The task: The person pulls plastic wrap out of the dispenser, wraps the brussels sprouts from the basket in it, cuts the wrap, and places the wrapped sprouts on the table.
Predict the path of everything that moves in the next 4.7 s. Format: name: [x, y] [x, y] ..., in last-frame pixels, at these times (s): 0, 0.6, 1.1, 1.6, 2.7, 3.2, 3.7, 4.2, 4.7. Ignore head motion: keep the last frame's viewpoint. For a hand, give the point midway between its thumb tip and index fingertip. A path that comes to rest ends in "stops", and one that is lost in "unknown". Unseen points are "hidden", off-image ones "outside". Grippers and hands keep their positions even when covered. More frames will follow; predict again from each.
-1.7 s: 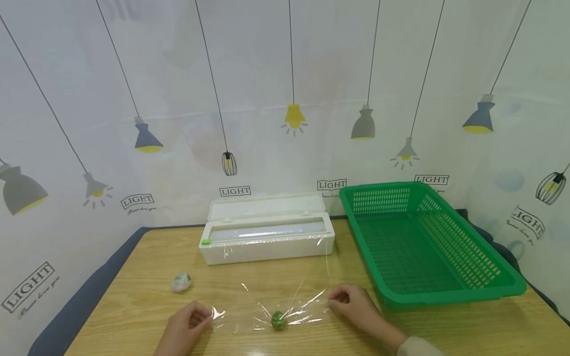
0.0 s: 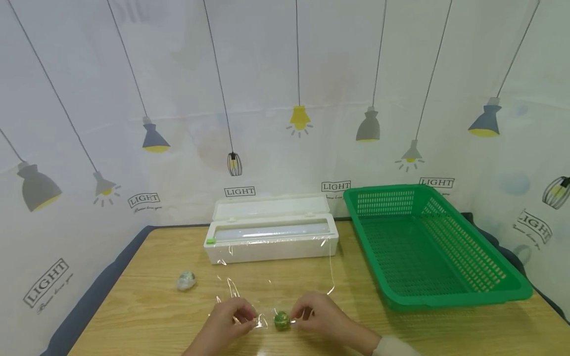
green brussels sprout: [282, 320] [282, 321] [282, 316] [282, 312] [281, 303] [281, 302] [280, 298] [278, 293] [279, 290]
clear plastic wrap sheet: [274, 287] [275, 283] [276, 281] [276, 278] [276, 274] [276, 273] [276, 271] stops
left hand: [259, 313] [280, 312] [283, 308] [283, 305] [282, 297] [281, 295] [280, 293] [280, 288] [280, 286]
right hand: [294, 314] [285, 312] [283, 308] [283, 302] [283, 297] [284, 294] [283, 291] [283, 288] [281, 285]

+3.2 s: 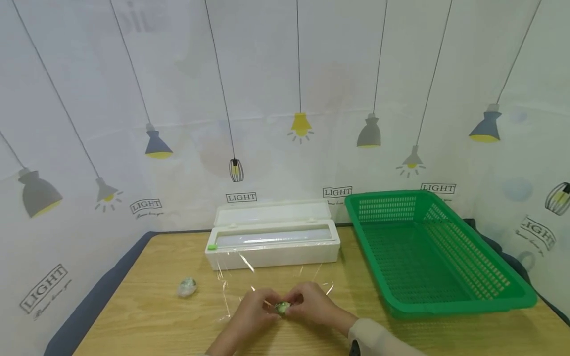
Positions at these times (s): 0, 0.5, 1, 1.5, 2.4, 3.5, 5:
green brussels sprout: [282, 309] [282, 305] [279, 300] [280, 297] [279, 291] [279, 284] [279, 276]
clear plastic wrap sheet: [277, 279] [277, 277] [276, 274] [275, 273] [276, 269] [275, 265] [277, 264]
left hand: [282, 302] [281, 299] [282, 294] [281, 293] [279, 286] [281, 279] [278, 271]
right hand: [285, 301] [284, 298] [284, 295] [282, 291] [283, 285] [283, 278] [283, 272]

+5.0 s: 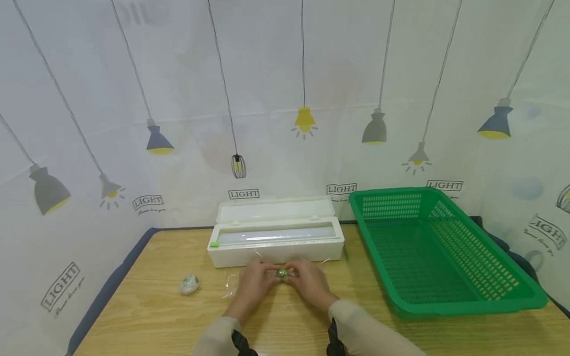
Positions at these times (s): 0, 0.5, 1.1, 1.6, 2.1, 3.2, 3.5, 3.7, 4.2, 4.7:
clear plastic wrap sheet: [280, 262] [279, 259] [280, 257] [280, 256] [280, 255] [255, 275] stops
left hand: [281, 269] [281, 267] [281, 264] [282, 259] [280, 260] [237, 248] [222, 241] [220, 239] [223, 241] [224, 242]
right hand: [286, 270] [286, 268] [287, 264] [286, 262] [286, 262] [262, 250] [252, 247] [247, 244] [237, 243] [231, 242]

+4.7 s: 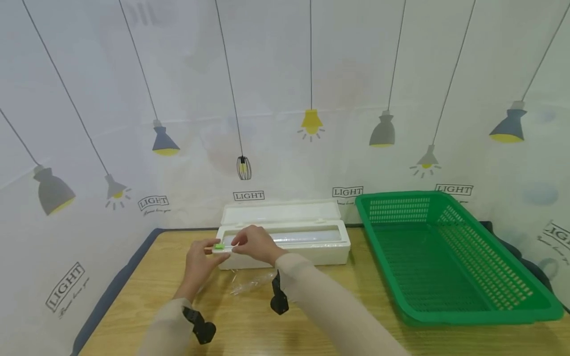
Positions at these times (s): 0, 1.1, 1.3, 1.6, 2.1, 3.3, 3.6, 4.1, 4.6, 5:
small green slide cutter: [219, 246] [219, 247] [220, 247] [221, 247] [225, 246] [246, 246] [256, 246] [283, 244] [305, 244] [315, 244]
right hand: [236, 244] [226, 243] [227, 243] [227, 244] [230, 245] [251, 243] [261, 242] [287, 242] [307, 240] [317, 242]

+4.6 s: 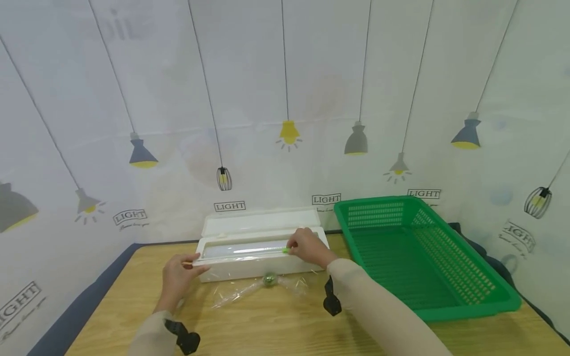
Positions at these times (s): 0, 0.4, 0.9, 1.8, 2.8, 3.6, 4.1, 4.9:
clear plastic wrap sheet: [256, 283] [256, 283] [256, 283] [256, 283] [258, 282] [257, 282] [260, 290] [262, 295]
small green slide cutter: [286, 251] [296, 250] [309, 249] [321, 247] hidden hidden hidden [323, 247]
left hand: [208, 256] [208, 256] [208, 256] [210, 257] [213, 261] [213, 274] [214, 281] [216, 289]
right hand: [288, 247] [298, 248] [310, 246] [319, 244] [306, 250] [305, 251] [305, 259] [307, 274]

